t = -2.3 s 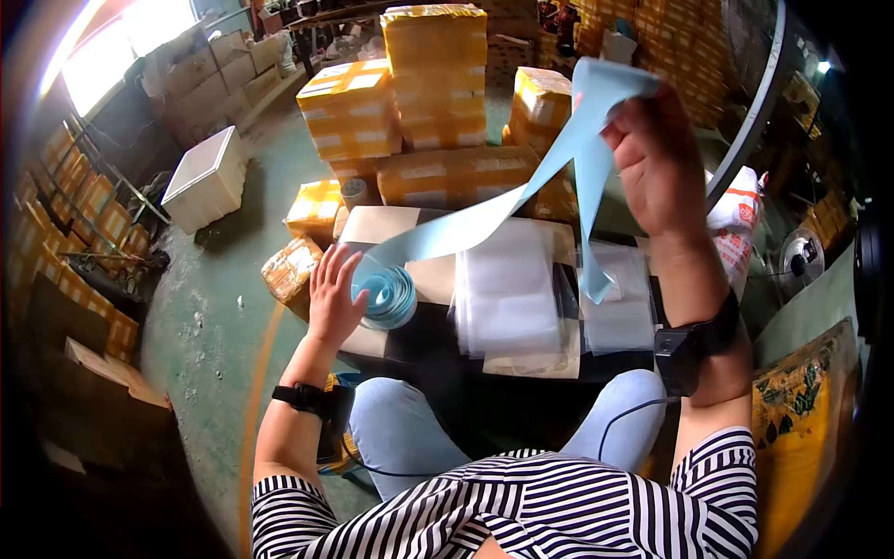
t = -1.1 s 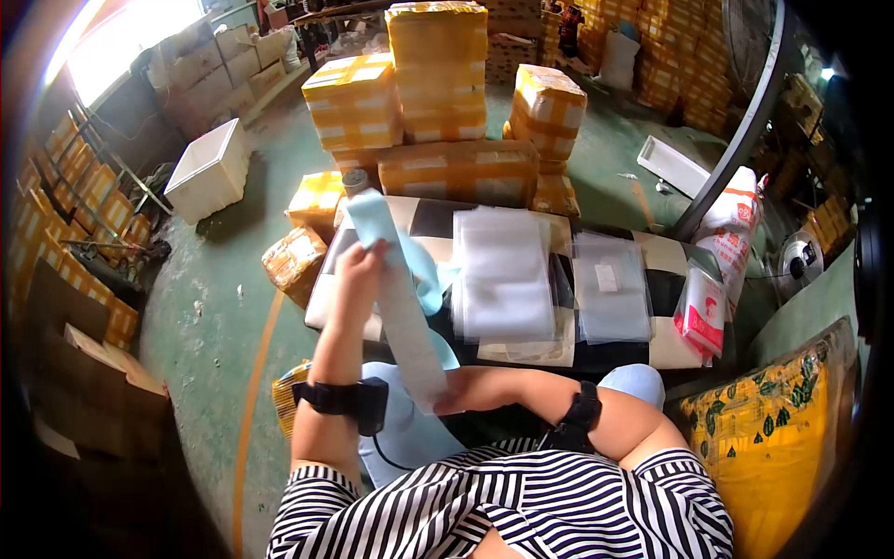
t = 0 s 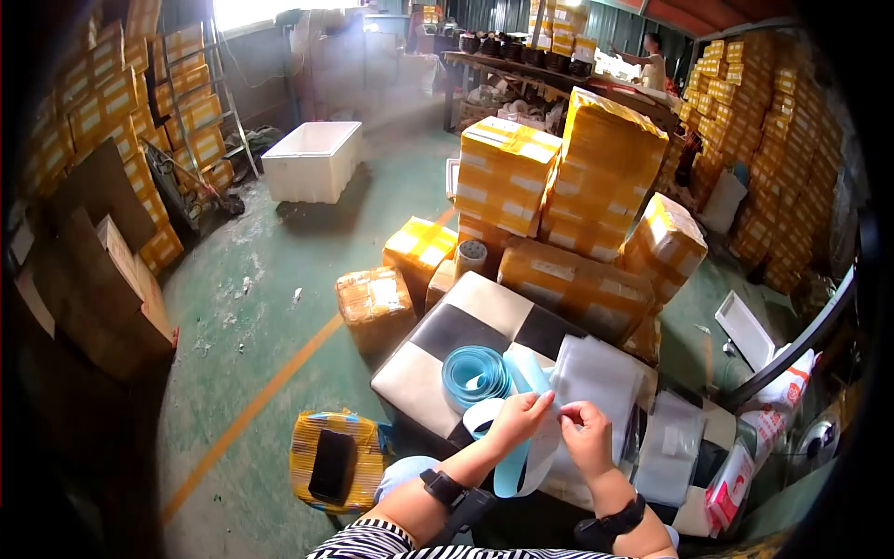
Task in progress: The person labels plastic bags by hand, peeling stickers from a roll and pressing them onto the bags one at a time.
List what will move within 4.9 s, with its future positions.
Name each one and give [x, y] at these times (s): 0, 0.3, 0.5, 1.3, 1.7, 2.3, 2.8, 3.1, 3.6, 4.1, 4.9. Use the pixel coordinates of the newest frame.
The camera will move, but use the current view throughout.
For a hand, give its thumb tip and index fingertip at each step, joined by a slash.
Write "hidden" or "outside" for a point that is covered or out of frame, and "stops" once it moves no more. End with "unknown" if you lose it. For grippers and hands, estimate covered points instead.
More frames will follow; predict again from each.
light blue sticker roll with loose backing strip: [510, 391] [511, 394] [511, 392] [500, 379] [504, 367] [507, 371] [517, 371] [517, 372] [525, 373] [511, 369] [503, 368]
small white label sticker: [550, 423] [552, 426] [552, 425] [639, 409] [597, 404] [596, 407] [602, 411] [616, 405] [672, 438] [661, 425] [661, 425]
clear plastic bag: [598, 391] [598, 391] [598, 391] [598, 391] [598, 391] [598, 391] [594, 413] [606, 412] [666, 448] [641, 416] [641, 416]
small white label sticker: hidden hidden hidden [514, 423] [532, 398] [533, 399] [542, 405] [542, 408] [548, 412] [534, 407] [540, 410]
left hand: [551, 393]/[537, 413] [552, 395]/[540, 413] [551, 394]/[540, 414] [468, 346]/[470, 354] [468, 340]/[473, 349] [477, 345]/[481, 359] [503, 354]/[504, 366] [502, 356]/[500, 373] [505, 362]/[511, 368] [502, 355]/[518, 360] [528, 378]/[536, 386]
right hand: [565, 418]/[566, 411] [570, 416]/[572, 414] [565, 420]/[568, 414] [648, 398]/[649, 395] [603, 393]/[607, 392] [601, 400]/[615, 381] [617, 421]/[629, 425] [649, 407]/[650, 409] [697, 439]/[698, 442] [543, 415]/[539, 403] [556, 405]/[557, 395]

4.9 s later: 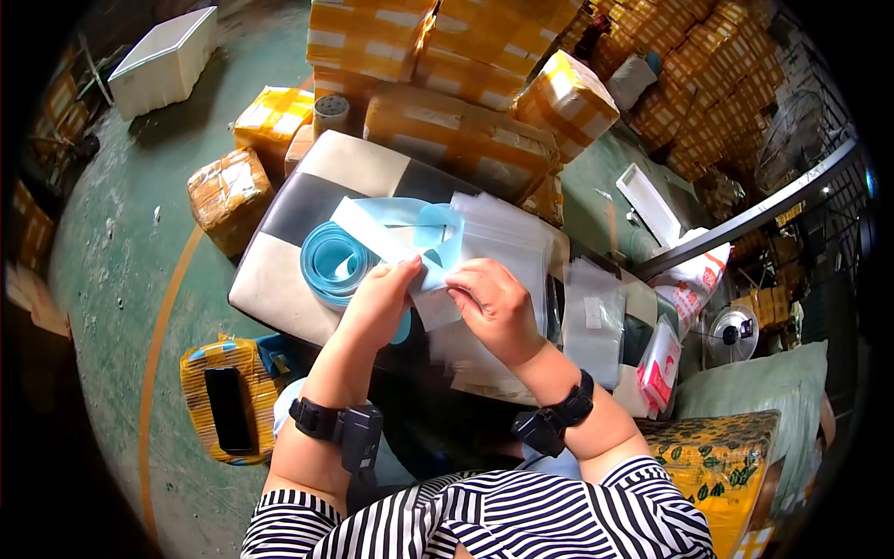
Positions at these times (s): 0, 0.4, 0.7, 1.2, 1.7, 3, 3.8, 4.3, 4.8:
light blue sticker roll with loose backing strip: [374, 249] [380, 246] [385, 241] [387, 241] [383, 240] [403, 240] [368, 246] [358, 240] [362, 240]
small white label sticker: [437, 306] [562, 247] [511, 280] [593, 310] stops
clear plastic bag: [500, 259] [500, 259] [500, 259] [500, 259] [498, 283] [595, 315] stops
small white label sticker: hidden hidden hidden hidden hidden hidden [432, 300] [529, 279] [495, 279]
left hand: [413, 257]/[425, 267] [370, 235]/[385, 240] [375, 233]/[390, 245] [382, 234]/[395, 248] [379, 233]/[393, 246] [398, 239]/[415, 239] [413, 255]/[426, 275] [375, 230]/[393, 255] [396, 240]/[398, 278]
right hand: [459, 294]/[457, 281] [583, 244]/[583, 238] [518, 266]/[521, 264] [510, 276]/[523, 267] [526, 282]/[558, 263] [523, 297]/[529, 266] [456, 291]/[452, 282] [542, 258]/[543, 255] [501, 271]/[509, 262]

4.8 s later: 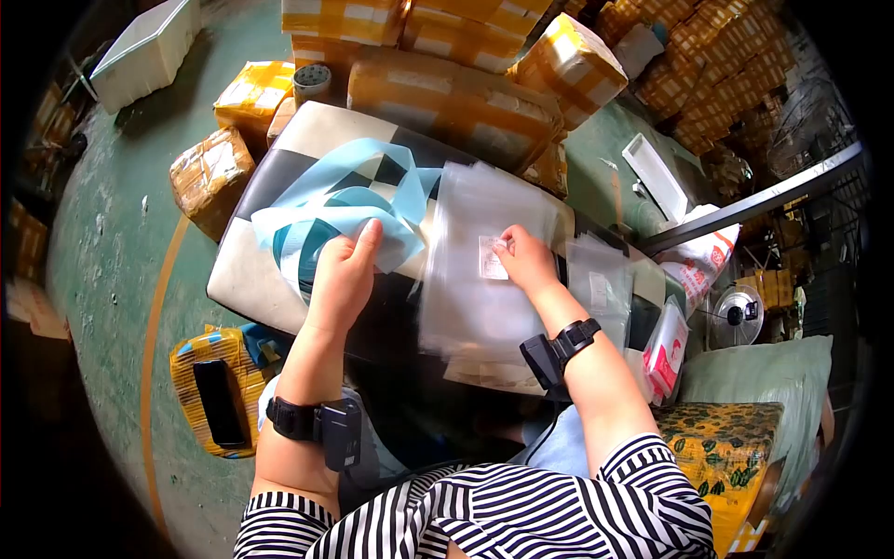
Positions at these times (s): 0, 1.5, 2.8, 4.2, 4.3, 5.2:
light blue sticker roll with loose backing strip: [335, 224] [359, 221] [345, 232] [339, 224] [341, 224] [346, 227]
small white label sticker: [493, 257] [598, 292] [598, 292] [598, 292] [598, 292] hidden
clear plastic bag: [482, 266] [596, 305] [598, 305] [598, 305] [598, 305] hidden
small white label sticker: hidden hidden [425, 294] [496, 265] [496, 265] [573, 264]
clear plastic bag: hidden [488, 262] [488, 262] [488, 262] [488, 262] [576, 286]
left hand: [373, 222]/[379, 263] [388, 223]/[401, 242] [407, 249]/[413, 270] [378, 225]/[400, 242] stops
right hand: [498, 249]/[508, 239] [626, 288]/[637, 274] [446, 294]/[448, 281] [516, 243]/[527, 233] [498, 262]/[504, 240] [617, 270]/[612, 268]

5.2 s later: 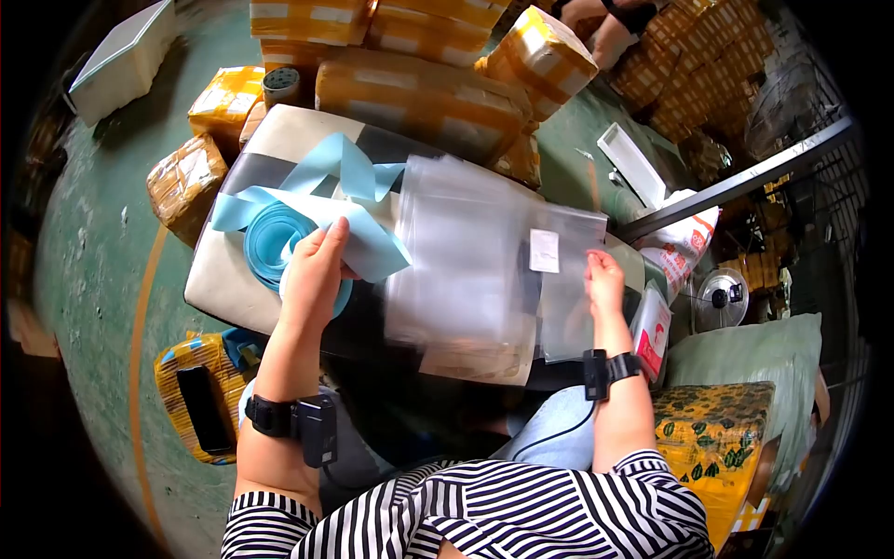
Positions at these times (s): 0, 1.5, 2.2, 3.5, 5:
small white label sticker: [545, 252] [574, 288] [574, 288] hidden hidden
clear plastic bag: [548, 273] [575, 288] [575, 288] [575, 288] hidden
small white label sticker: hidden [385, 286] [394, 296] [467, 246] [511, 241]
clear plastic bag: [450, 259] [450, 259] [450, 259] [450, 259] [506, 262]
left hand: [339, 217]/[359, 237] [380, 245]/[387, 274] [389, 246]/[401, 267] [343, 215]/[362, 228] [343, 217]/[360, 225]
right hand: [590, 256]/[585, 254] [415, 276]/[409, 257] [424, 281]/[424, 277] [480, 231]/[485, 229] [568, 246]/[562, 246]

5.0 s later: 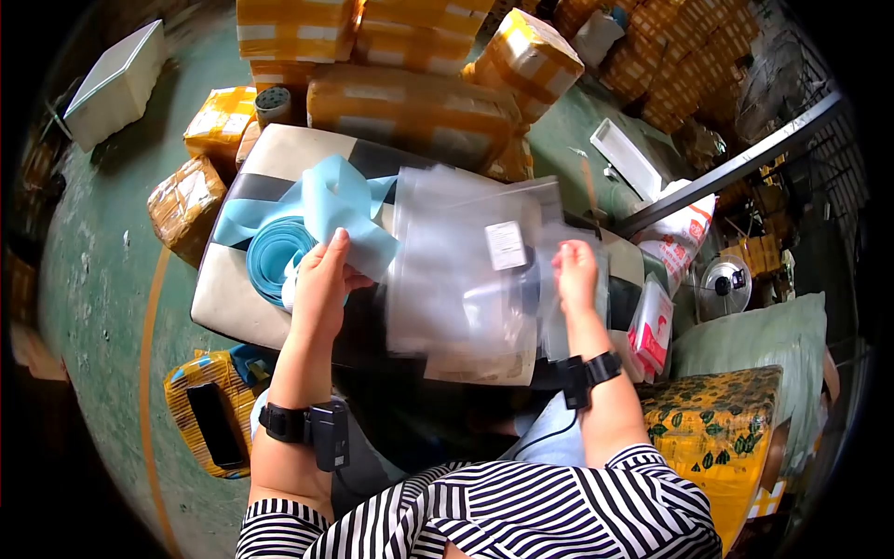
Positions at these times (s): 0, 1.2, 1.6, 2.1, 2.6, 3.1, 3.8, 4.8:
light blue sticker roll with loose backing strip: [310, 231] [303, 244] [299, 245] [304, 238] [297, 234] [295, 232] [294, 238] [318, 228]
small white label sticker: [506, 245] [557, 283] [557, 283] [557, 283] [557, 283] [557, 283] [557, 283] hidden
clear plastic bag: [500, 266] [551, 300] [551, 300] [551, 300] [551, 300] [551, 300] [551, 300] hidden
small white label sticker: hidden [384, 293] [382, 280] [397, 303] [474, 255] [459, 255] [468, 258] [570, 284]
clear plastic bag: [440, 266] [440, 266] [440, 266] [440, 266] [440, 266] [440, 266] [447, 271] [568, 290]
left hand: [339, 232]/[356, 238] [371, 251]/[384, 276] [367, 252]/[373, 288] [332, 235]/[356, 240] [303, 227]/[334, 225] [312, 225]/[341, 228] [314, 224]/[344, 228] [337, 228]/[358, 232]
right hand: [562, 246]/[557, 246] [395, 267]/[392, 241] [399, 279]/[389, 264] [423, 291]/[429, 290] [486, 232]/[488, 232] [463, 243]/[475, 238] [495, 273]/[513, 270] [575, 262]/[589, 241]

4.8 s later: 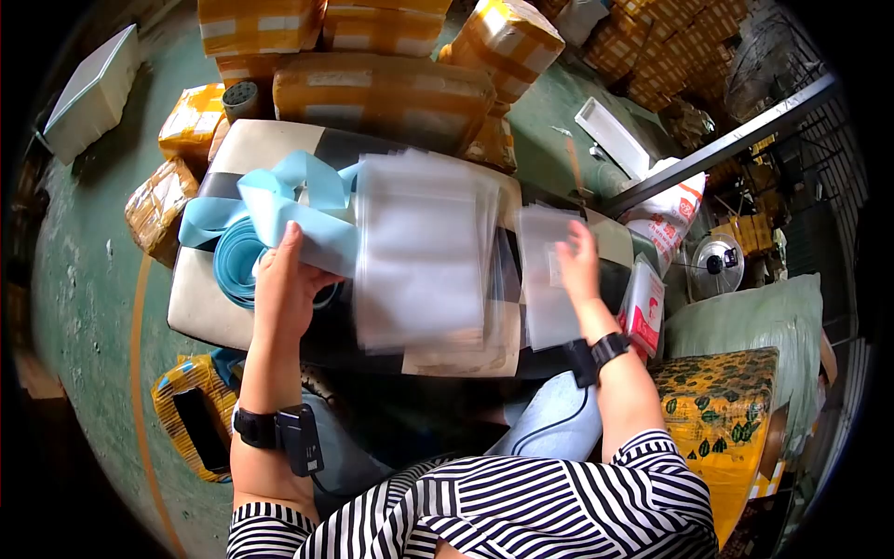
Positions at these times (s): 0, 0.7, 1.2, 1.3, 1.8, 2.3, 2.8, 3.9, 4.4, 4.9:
light blue sticker roll with loose backing strip: [277, 226] [261, 238] [252, 248] [252, 248] [253, 245] [257, 237] [255, 239] [262, 231] [276, 233] [254, 248]
clear plastic bag: [550, 277] [444, 340] [444, 340] [444, 340] [444, 340] [444, 340] [444, 340] hidden hidden hidden
small white label sticker: hidden hidden [328, 290] [329, 291] [464, 250] [432, 241] [430, 244] [556, 233] [549, 268] [549, 268]
clear plastic bag: [423, 252] [423, 252] [423, 252] [423, 252] [423, 252] [423, 252] [423, 252] [554, 260] [552, 277] [552, 277]
left hand: [295, 225]/[320, 227] [288, 242]/[328, 260] [312, 242]/[336, 269] [312, 241]/[335, 270] [268, 229]/[295, 222] [273, 223]/[304, 226] [274, 226]/[305, 225] [277, 227]/[303, 226] [302, 229]/[327, 229] [321, 252]/[343, 269]
right hand: [558, 245]/[573, 223] [359, 268]/[361, 260] [355, 285]/[339, 262] [355, 283]/[339, 266] [515, 227]/[519, 221] [436, 222]/[441, 221] [441, 224]/[452, 210] [591, 231]/[585, 231] [471, 262]/[473, 214] [351, 272]/[349, 251]

